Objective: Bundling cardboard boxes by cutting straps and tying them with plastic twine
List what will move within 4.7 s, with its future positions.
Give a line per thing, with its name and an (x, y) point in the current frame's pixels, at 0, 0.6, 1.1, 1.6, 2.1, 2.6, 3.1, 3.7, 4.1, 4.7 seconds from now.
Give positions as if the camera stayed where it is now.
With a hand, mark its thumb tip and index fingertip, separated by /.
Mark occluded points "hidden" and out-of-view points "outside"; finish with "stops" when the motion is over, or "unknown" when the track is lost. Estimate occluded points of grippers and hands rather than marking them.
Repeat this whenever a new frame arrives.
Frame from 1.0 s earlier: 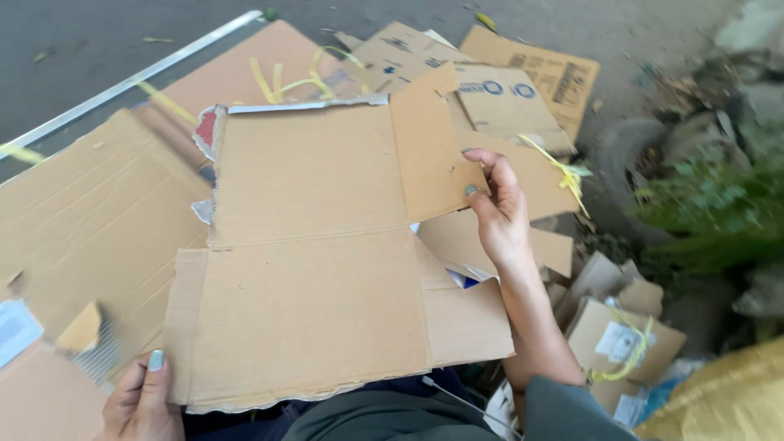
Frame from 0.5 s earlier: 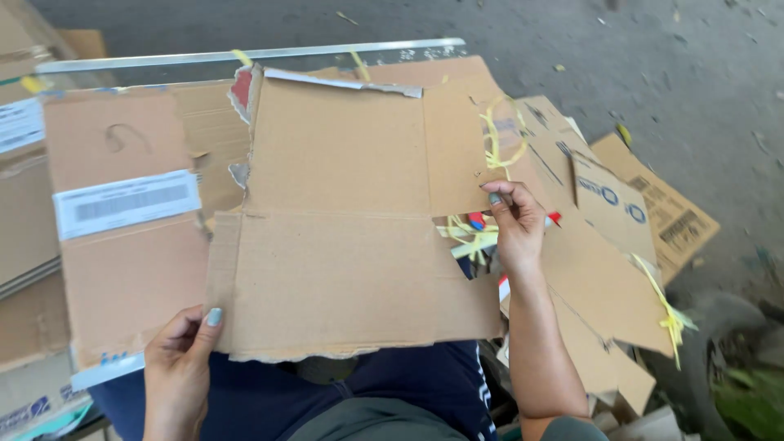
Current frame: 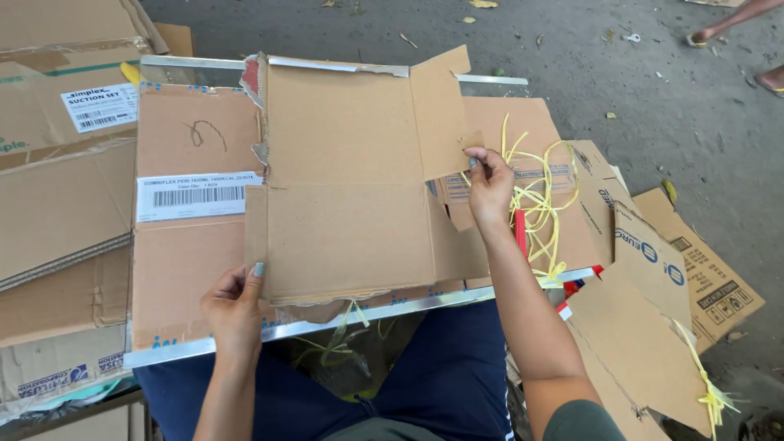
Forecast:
flattened cardboard piece with red and white strip: (627, 353) (627, 353) (627, 353) (627, 353) (627, 353) (627, 353) (627, 353) (608, 357) (588, 352) (587, 352)
left hand: (263, 267)/(259, 266) (277, 258)/(271, 258) (277, 266)/(260, 248) (278, 271)/(263, 252) (278, 271)/(268, 252) (265, 262)/(255, 277) (277, 264)/(279, 281) (531, 383)/(525, 382) (533, 368)/(538, 333) (524, 350)/(524, 332)
right hand: (475, 162)/(467, 151) (443, 170)/(438, 151) (412, 203)/(420, 174) (401, 208)/(410, 190) (401, 207)/(414, 189) (476, 272)/(483, 246) (586, 339)/(592, 320) (638, 406)/(650, 393) (661, 438)/(695, 437) outside

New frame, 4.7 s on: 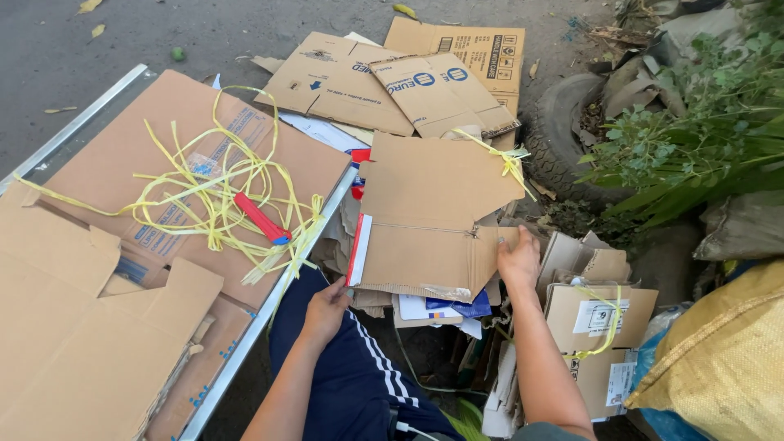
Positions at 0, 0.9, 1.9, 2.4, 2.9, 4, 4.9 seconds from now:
flattened cardboard piece with red and white strip: (429, 217) (431, 223) (441, 215) (419, 206) (340, 220) (89, 339) (75, 349)
left hand: (351, 297)/(345, 280) (346, 298)/(343, 285) (359, 324)/(365, 299) (343, 328)/(350, 308) (262, 383)/(245, 336) outside outside
right hand: (504, 241)/(521, 227) (529, 235)/(536, 229) (575, 225)/(570, 222) (576, 215)/(570, 213) (492, 197)/(496, 180) (193, 261)/(166, 234) (161, 281)/(127, 263)

